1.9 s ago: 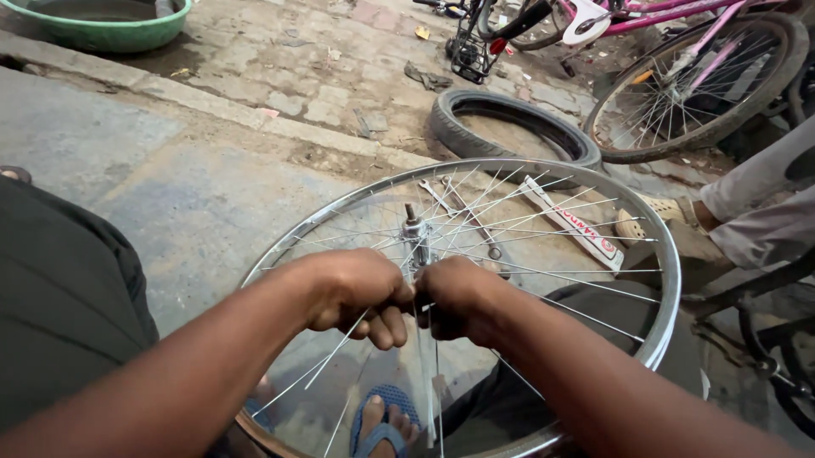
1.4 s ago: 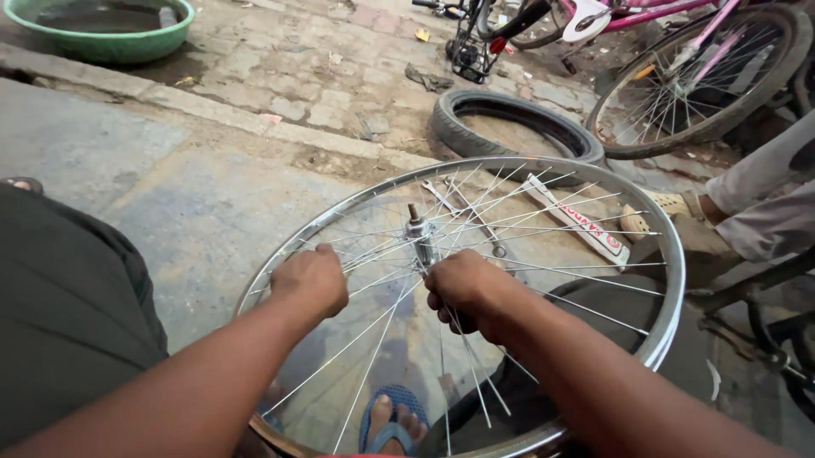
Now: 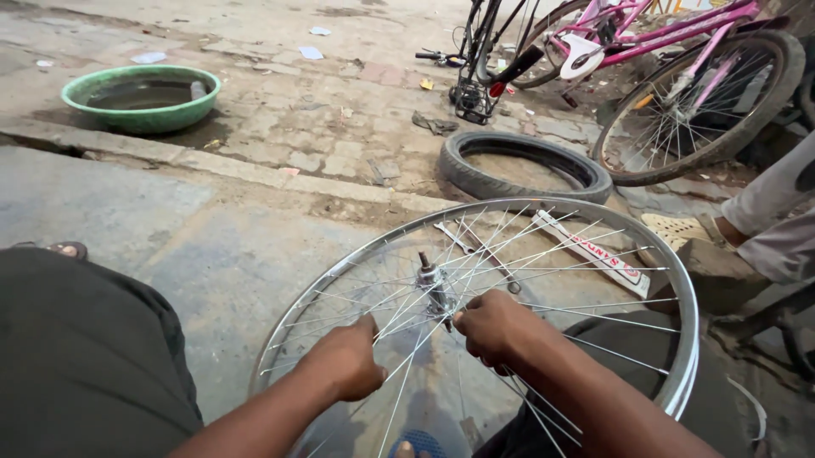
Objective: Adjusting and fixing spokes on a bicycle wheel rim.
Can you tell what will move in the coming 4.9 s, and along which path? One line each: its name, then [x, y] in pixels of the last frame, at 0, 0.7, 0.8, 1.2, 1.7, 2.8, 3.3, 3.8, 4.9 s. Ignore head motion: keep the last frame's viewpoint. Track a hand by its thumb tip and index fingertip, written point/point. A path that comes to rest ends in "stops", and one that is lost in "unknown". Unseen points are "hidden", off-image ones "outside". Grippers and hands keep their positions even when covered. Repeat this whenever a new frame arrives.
silver spoked bicycle wheel: [446, 299] [444, 288] [448, 289] [447, 295] [457, 301] [489, 314] [496, 311] [496, 302] [496, 314]
left hand: [383, 373]/[369, 342] [466, 311]/[475, 320] [472, 313]/[475, 320] [475, 316]/[473, 335] [477, 322]/[477, 342] [576, 393]/[568, 406] [580, 381]/[572, 393] [592, 355]/[576, 366] [601, 353]/[594, 372]
right hand: [455, 318]/[456, 334] [501, 292]/[519, 277] [584, 137]/[660, 61] [756, 239]/[737, 213] [672, 378]/[660, 357] unknown

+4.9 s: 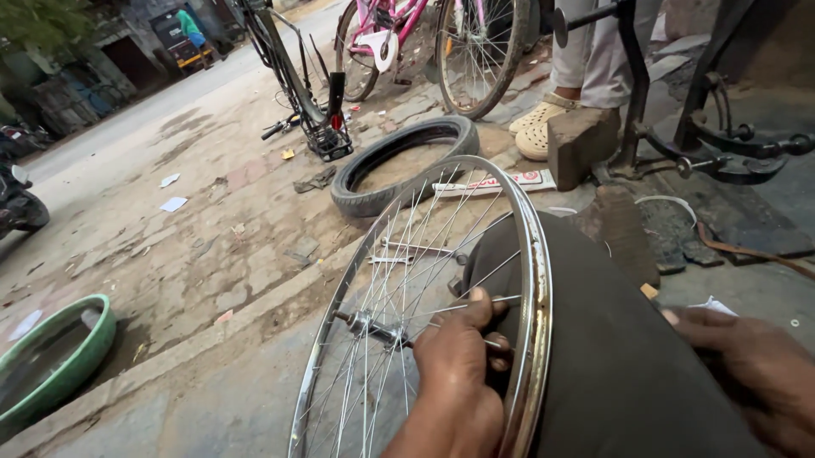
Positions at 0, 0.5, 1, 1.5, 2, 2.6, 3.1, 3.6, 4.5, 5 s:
silver spoked bicycle wheel: [395, 328] [388, 336] [385, 339] [374, 340] [372, 337] [374, 338] [373, 339] [372, 340] [367, 350] [369, 335]
left hand: [481, 292]/[489, 308] [484, 302]/[482, 316] [478, 320]/[471, 332] [466, 328]/[464, 331] [464, 329]/[463, 340] [465, 331]/[467, 340] [464, 332]/[468, 342] [465, 334]/[466, 347] [482, 389]/[471, 393] [480, 368]/[479, 378]
right hand: [662, 313]/[647, 319] [549, 293]/[547, 286] [541, 296]/[543, 288] [543, 301]/[542, 282] [549, 302]/[549, 285] [550, 303]/[551, 284] [549, 299]/[553, 281] [551, 295]/[559, 266] [536, 292]/[551, 262] [535, 252]/[550, 220]

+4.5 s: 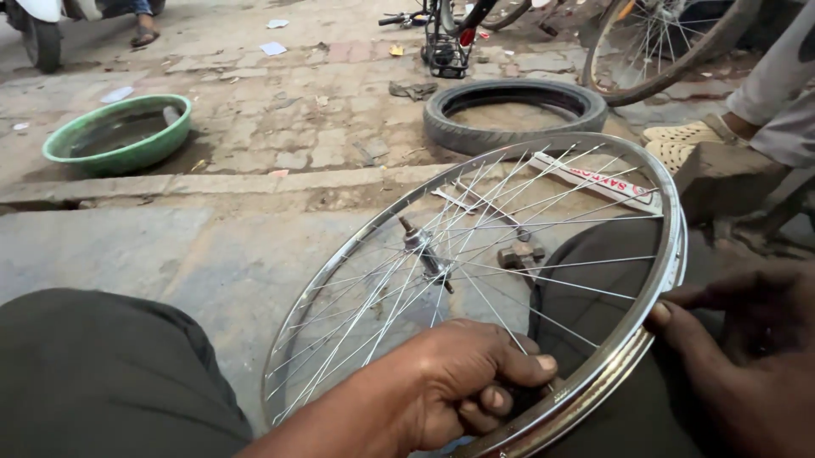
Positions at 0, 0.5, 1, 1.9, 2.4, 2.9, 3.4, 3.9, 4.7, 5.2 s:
left hand: [549, 367]/[536, 364] [561, 348]/[554, 356] [564, 318]/[571, 333] [590, 310]/[573, 313] [615, 328]/[604, 327] [620, 327]/[605, 330] [616, 329]/[608, 334] [623, 321]/[603, 331] [623, 319]/[610, 298] [633, 321]/[623, 344]
right hand: [658, 311]/[701, 291] [682, 272]/[728, 248] outside outside/[803, 343] [666, 364]/[664, 339] [655, 357]/[705, 359] [653, 364]/[701, 380] [654, 345]/[713, 359] [651, 342]/[699, 297] [647, 354]/[664, 288]

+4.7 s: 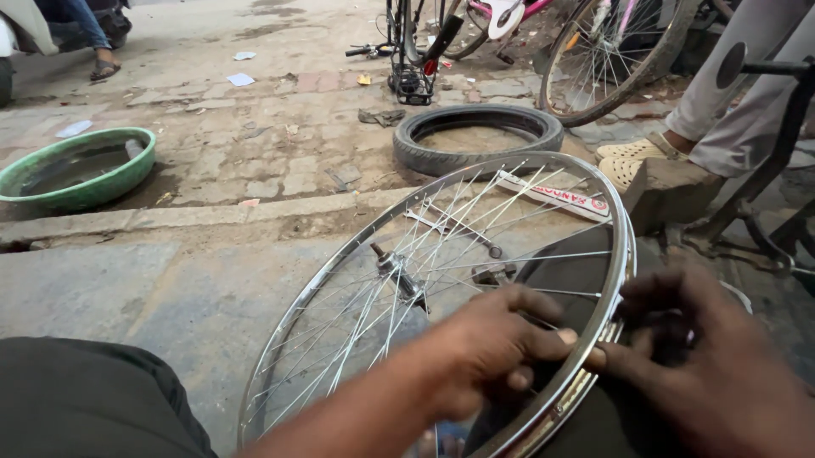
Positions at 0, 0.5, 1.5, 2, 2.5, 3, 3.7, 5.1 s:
silver spoked bicycle wheel: [418, 286] [419, 288] [420, 297] [421, 297] [422, 296] [429, 296] [424, 298] [408, 306]
left hand: [572, 339]/[561, 320] [582, 340]/[577, 362] [593, 343]/[597, 365] [593, 321]/[601, 371] [590, 327]/[589, 362] [403, 327]/[379, 316] [333, 404]/[332, 381] [469, 332]/[463, 341]
right hand: [604, 357]/[640, 312] [601, 369]/[609, 306] [605, 360]/[631, 324] [602, 366]/[626, 322] [601, 362]/[619, 327] [621, 354]/[635, 324] [609, 354]/[623, 323] [654, 232]/[656, 228]

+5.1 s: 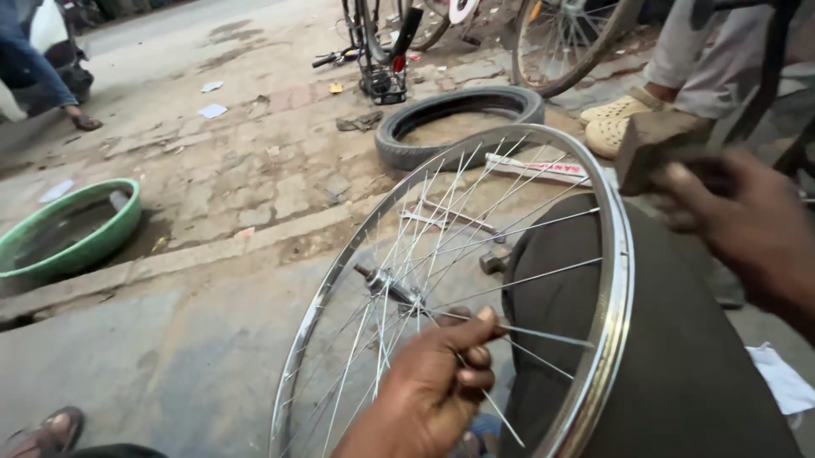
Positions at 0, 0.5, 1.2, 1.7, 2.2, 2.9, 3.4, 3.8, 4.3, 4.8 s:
silver spoked bicycle wheel: [420, 295] [439, 274] [433, 294] [443, 291] [454, 288] [453, 289] [443, 286] [434, 285] stops
left hand: [486, 314]/[480, 323] [522, 322]/[514, 338] [534, 294]/[532, 304] [537, 294]/[536, 309] [551, 298]/[562, 320] [564, 304]/[568, 324] [550, 393]/[530, 389] [540, 411]/[528, 389] [544, 421]/[528, 395] [543, 418]/[531, 397]

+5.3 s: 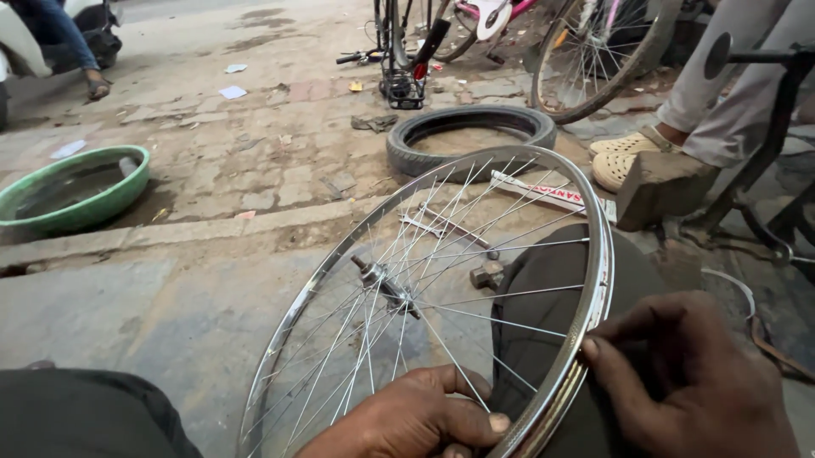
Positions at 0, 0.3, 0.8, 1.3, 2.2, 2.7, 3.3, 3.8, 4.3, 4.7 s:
silver spoked bicycle wheel: [407, 295] [403, 295] [405, 299] [411, 295] [412, 298] [404, 297] [404, 296] [407, 289] [413, 273] [407, 281]
left hand: [499, 428]/[496, 411] [492, 421]/[492, 408] [536, 319]/[530, 325] [545, 317]/[542, 320] [557, 328]/[553, 329] [549, 324]/[546, 324] [555, 325]/[556, 326] [559, 319]/[559, 328] [561, 316]/[560, 329] [558, 327]/[556, 314]
right hand: [596, 355]/[635, 325] [593, 352]/[629, 322] [651, 235]/[663, 222] [756, 362]/[731, 357] [588, 363]/[594, 341] [573, 351]/[582, 343] [580, 336]/[596, 328] [583, 335]/[598, 330] [583, 339]/[605, 322] [587, 341]/[604, 315]

